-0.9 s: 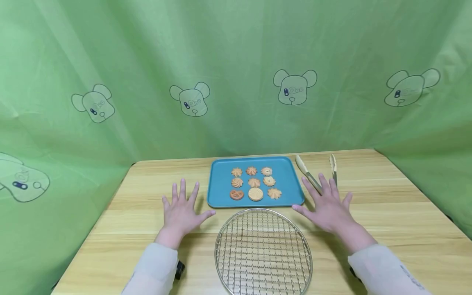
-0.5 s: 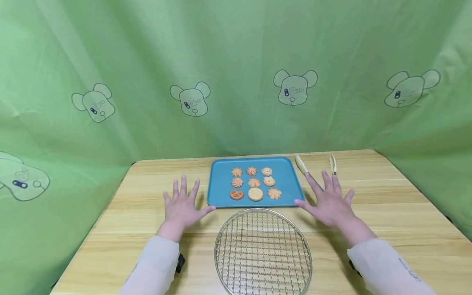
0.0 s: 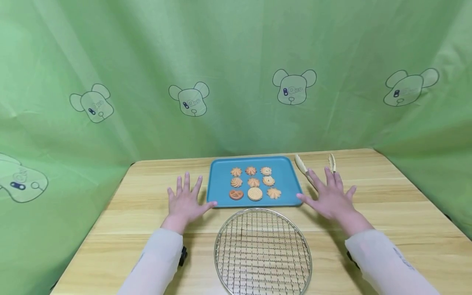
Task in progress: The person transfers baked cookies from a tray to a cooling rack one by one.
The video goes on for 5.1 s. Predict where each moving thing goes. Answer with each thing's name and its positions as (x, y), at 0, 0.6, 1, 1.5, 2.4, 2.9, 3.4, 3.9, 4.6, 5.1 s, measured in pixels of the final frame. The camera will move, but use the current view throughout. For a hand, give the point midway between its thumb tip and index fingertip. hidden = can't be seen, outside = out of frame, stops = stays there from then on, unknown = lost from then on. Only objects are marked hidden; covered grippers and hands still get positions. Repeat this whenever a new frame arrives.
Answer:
right hand: (315, 179) (319, 177) (322, 176) (327, 175) (332, 178) (332, 178) (333, 183) (338, 182) (334, 176) (328, 174)

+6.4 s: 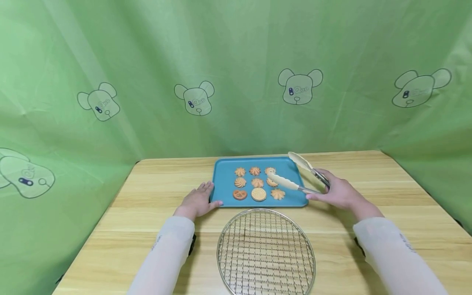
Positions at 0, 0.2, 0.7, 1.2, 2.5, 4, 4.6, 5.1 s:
metal tongs with cream tips: (308, 180) (307, 181) (308, 188) (307, 193) (308, 193) (299, 198) (289, 211) (281, 222)
star-shaped piped cookie: (277, 194) (277, 194) (277, 194) (277, 194) (277, 193) (265, 195) (253, 213) (246, 226)
right hand: (322, 181) (322, 181) (325, 186) (324, 193) (325, 194) (317, 199) (308, 211) (301, 221)

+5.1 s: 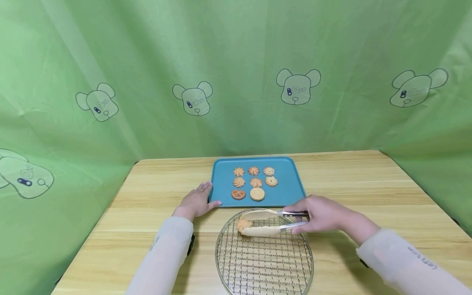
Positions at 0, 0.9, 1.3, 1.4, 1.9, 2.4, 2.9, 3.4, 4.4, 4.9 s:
metal tongs with cream tips: (280, 221) (268, 240) (266, 243) (266, 244) (266, 245) (267, 233) (270, 222) (275, 205) (293, 190) (296, 191)
star-shaped piped cookie: (244, 225) (232, 251) (230, 256) (230, 257) stops
right hand: (299, 221) (286, 238) (284, 242) (283, 243) (283, 243) (285, 230) (288, 218) (292, 203) (310, 191) (311, 192)

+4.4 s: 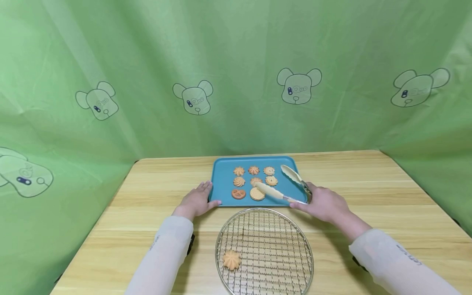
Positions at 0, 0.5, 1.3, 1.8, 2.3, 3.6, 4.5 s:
metal tongs with cream tips: (293, 190) (296, 191) (294, 191) (293, 190) (295, 190) (289, 201) (288, 223)
pale round swirl cookie: (271, 181) (271, 181) (271, 181) (271, 180) (272, 179) (258, 192) (251, 220)
right hand: (310, 190) (312, 192) (309, 191) (309, 192) (310, 191) (306, 202) (305, 222)

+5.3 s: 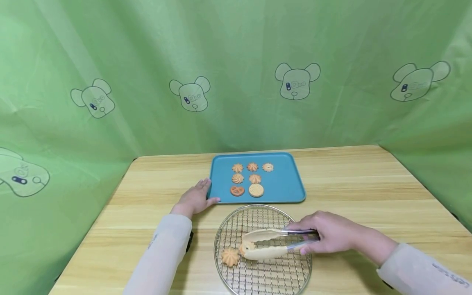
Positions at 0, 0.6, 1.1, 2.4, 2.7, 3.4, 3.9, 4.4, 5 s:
metal tongs with cream tips: (285, 241) (284, 253) (284, 256) (279, 227) (277, 221) (278, 202) (283, 186) (287, 176) (291, 174)
pale round swirl cookie: (247, 248) (246, 267) (247, 272) stops
right hand: (302, 239) (301, 250) (301, 253) (295, 225) (292, 218) (294, 201) (298, 186) (303, 176) (306, 174)

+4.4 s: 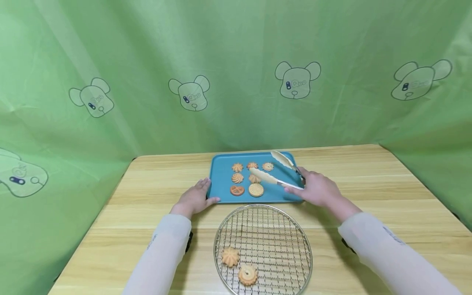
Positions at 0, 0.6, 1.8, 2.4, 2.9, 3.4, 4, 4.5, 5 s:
metal tongs with cream tips: (287, 175) (291, 174) (288, 175) (288, 174) (291, 173) (294, 182) (300, 192) (306, 201) (309, 212)
pale round swirl cookie: (268, 166) (268, 166) (268, 166) (268, 166) (268, 164) (267, 173) (269, 185) (271, 195) (272, 210)
right hand: (303, 176) (306, 174) (302, 174) (303, 175) (306, 174) (310, 182) (317, 192) (323, 201) (327, 211)

